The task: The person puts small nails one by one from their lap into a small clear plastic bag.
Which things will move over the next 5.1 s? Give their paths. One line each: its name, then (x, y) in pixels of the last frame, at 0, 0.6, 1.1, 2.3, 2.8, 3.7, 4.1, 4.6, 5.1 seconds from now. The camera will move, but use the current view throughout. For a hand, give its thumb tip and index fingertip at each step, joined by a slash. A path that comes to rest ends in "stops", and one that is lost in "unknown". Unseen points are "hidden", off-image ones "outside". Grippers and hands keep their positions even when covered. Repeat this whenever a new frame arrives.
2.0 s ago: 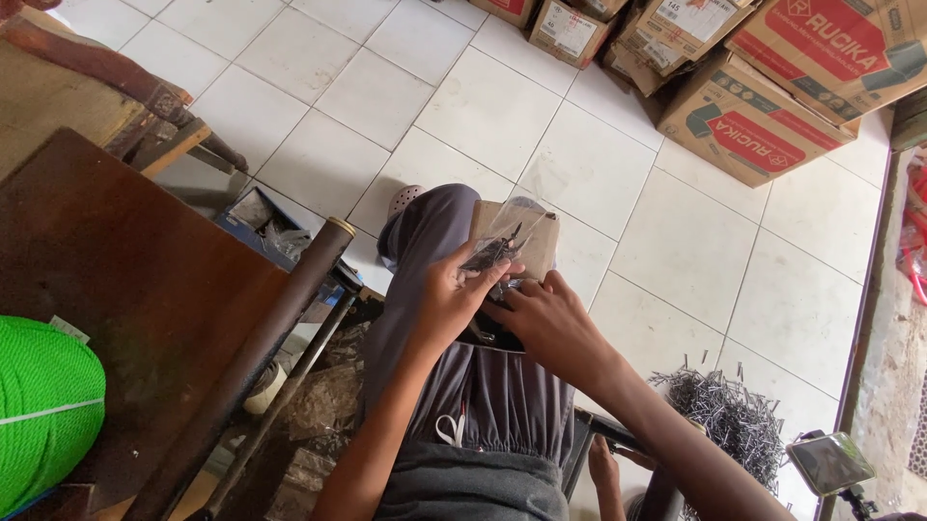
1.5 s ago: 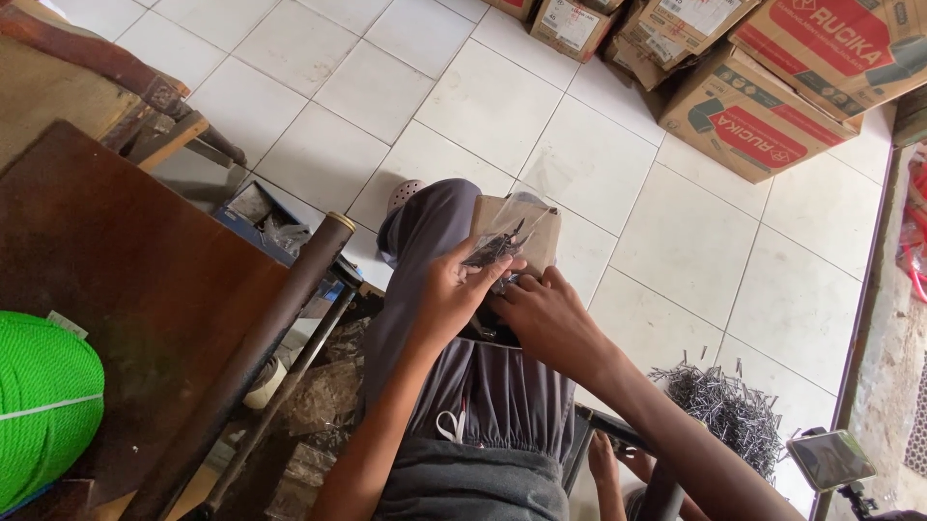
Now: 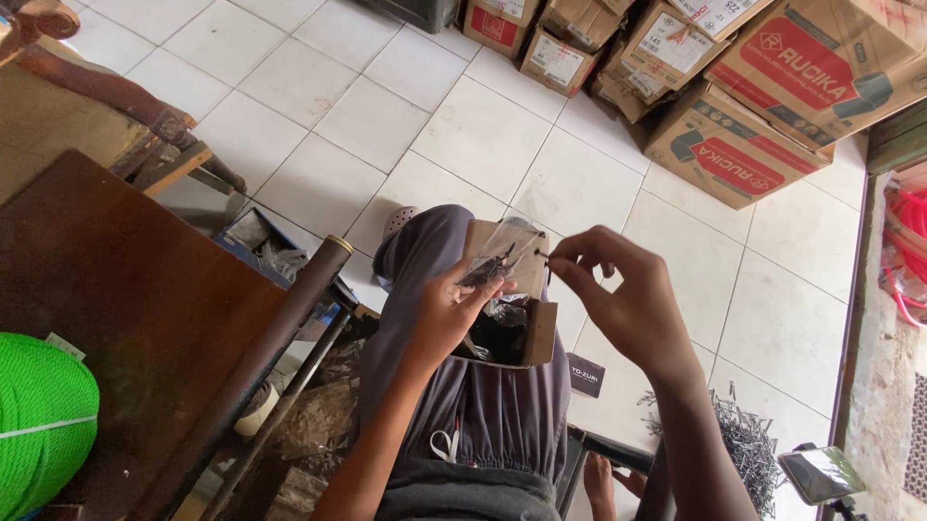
small clear plastic bag of nails: (498, 258) (499, 257) (494, 258) (494, 258) (496, 258) (479, 255) stops
small black nails: (545, 260) (528, 227) (521, 226) (526, 231) (528, 234) hidden hidden hidden hidden
left hand: (504, 282)/(493, 244) (503, 281)/(494, 253) (500, 282)/(494, 260) (499, 289)/(491, 262) (500, 288)/(492, 262) (490, 275)/(484, 258) (489, 275)/(482, 253) (489, 277)/(479, 260) (478, 288)/(473, 269)
right hand: (549, 266)/(551, 256) (536, 231)/(540, 232) (528, 233)/(535, 234) (542, 238)/(539, 225) (542, 237)/(538, 223) (493, 335)/(482, 325) (480, 320)/(478, 325) (490, 330)/(491, 340) (505, 304)/(498, 294)

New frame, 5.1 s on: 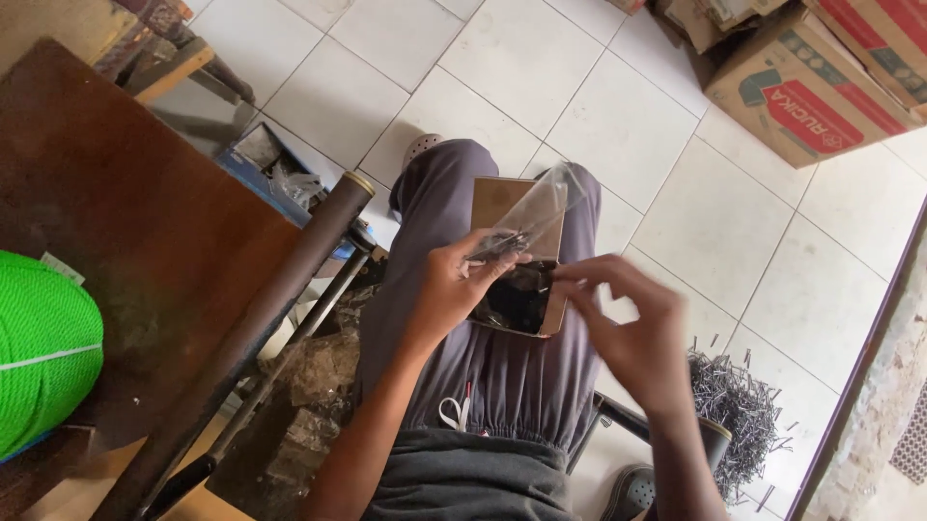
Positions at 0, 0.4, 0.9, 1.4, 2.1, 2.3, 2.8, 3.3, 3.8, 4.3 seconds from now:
small clear plastic bag of nails: (521, 224) (523, 236) (512, 225) (515, 233) (552, 246) (558, 247) (550, 245) (548, 242) (546, 241) (541, 237)
small black nail: (549, 279) (543, 230) hidden hidden hidden hidden hidden hidden hidden hidden
left hand: (522, 257)/(517, 233) (526, 262)/(526, 237) (506, 265)/(514, 242) (512, 275)/(516, 251) (564, 278)/(557, 250) (567, 284)/(563, 261) (564, 286)/(553, 250) (550, 286)/(548, 243) (561, 288)/(554, 253) (552, 281)/(541, 252)
right hand: (557, 286)/(551, 274) (556, 229)/(551, 227) (453, 451)/(475, 413) (534, 366)/(544, 370) (569, 327)/(601, 288) (563, 323)/(544, 319) (533, 314)/(525, 308) (539, 313)/(535, 303) (526, 317)/(537, 305) (531, 326)/(540, 320)

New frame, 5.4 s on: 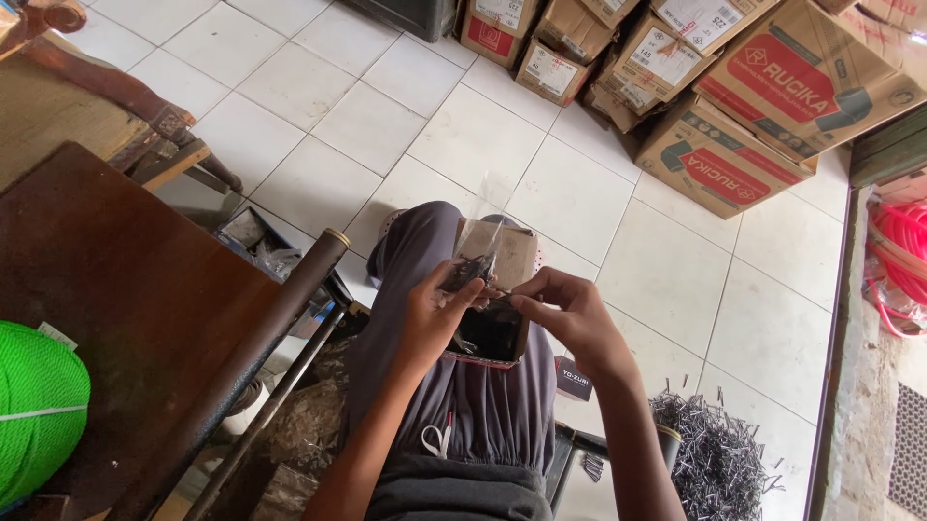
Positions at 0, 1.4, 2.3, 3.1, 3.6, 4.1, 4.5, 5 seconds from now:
small black nail: (503, 294) hidden (504, 241) hidden hidden hidden hidden hidden
left hand: (479, 282)/(478, 261) (479, 279)/(472, 253) (499, 296)/(487, 269) (483, 286)/(475, 260) (470, 280)/(465, 256) (476, 282)/(468, 258) (490, 283)/(482, 254) (491, 286)/(488, 273)
right hand: (507, 302)/(507, 297) (505, 344)/(485, 340) (515, 241)/(517, 237) (547, 251)/(535, 228) (488, 332)/(472, 333) (478, 330)/(474, 332) (484, 330)/(480, 330) (537, 290)/(534, 279)

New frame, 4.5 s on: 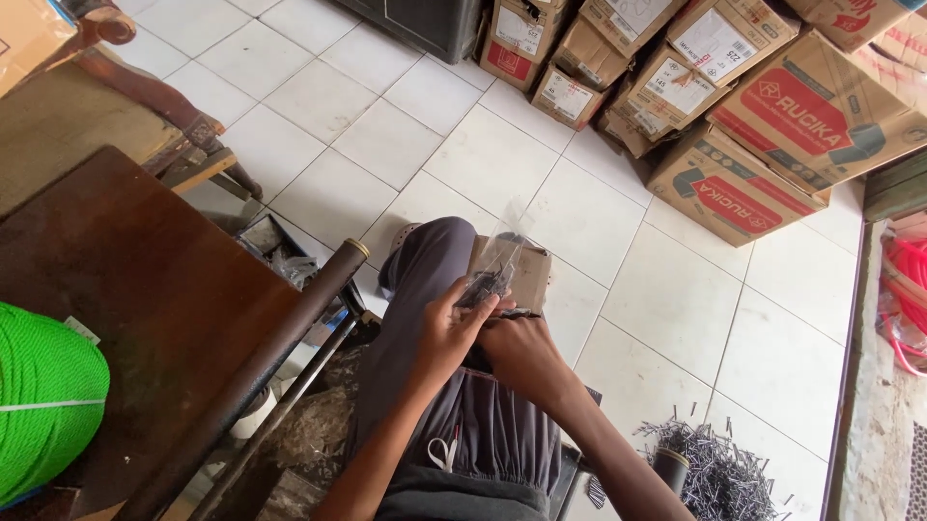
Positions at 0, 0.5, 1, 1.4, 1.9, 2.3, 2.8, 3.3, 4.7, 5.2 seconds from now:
small black nail: hidden (541, 301) (530, 254) hidden hidden hidden hidden hidden hidden hidden
left hand: (504, 299)/(496, 270) (504, 302)/(502, 289) (508, 309)/(505, 282) (510, 310)/(503, 278) (495, 298)/(485, 270) (506, 301)/(497, 275) stops
right hand: (494, 346)/(490, 345) (550, 307)/(547, 296) (545, 266)/(542, 261) (532, 259)/(520, 253) (494, 351)/(493, 347) (494, 354)/(492, 349) (500, 360)/(499, 360) (509, 346)/(510, 339) (548, 261)/(543, 254) (538, 265)/(526, 257)

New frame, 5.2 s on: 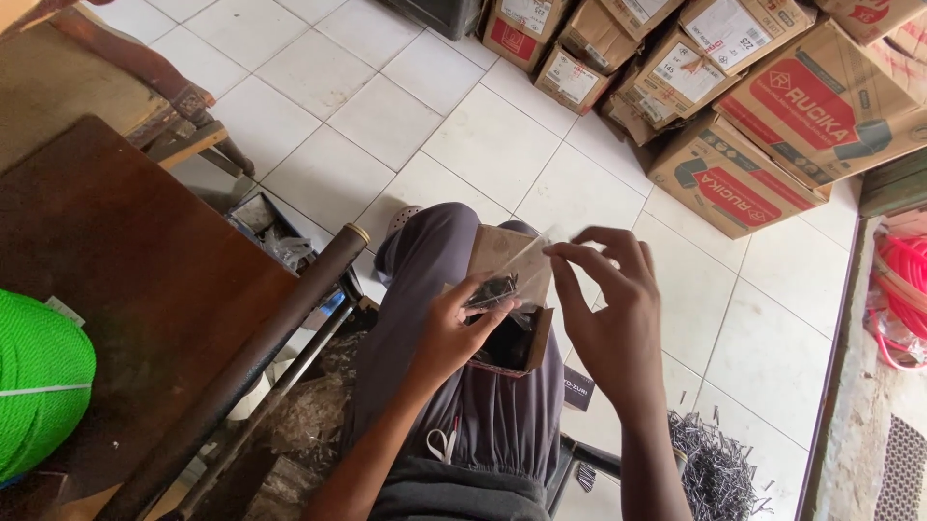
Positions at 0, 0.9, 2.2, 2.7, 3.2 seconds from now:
left hand: (519, 305)/(512, 269) (506, 289)/(493, 262) (512, 295)/(504, 258) (511, 290)/(513, 255) (520, 300)/(519, 267)
right hand: (561, 263)/(550, 254) (489, 338)/(486, 332) (502, 340)/(502, 331) (500, 341)/(501, 330) (592, 304)/(592, 290)

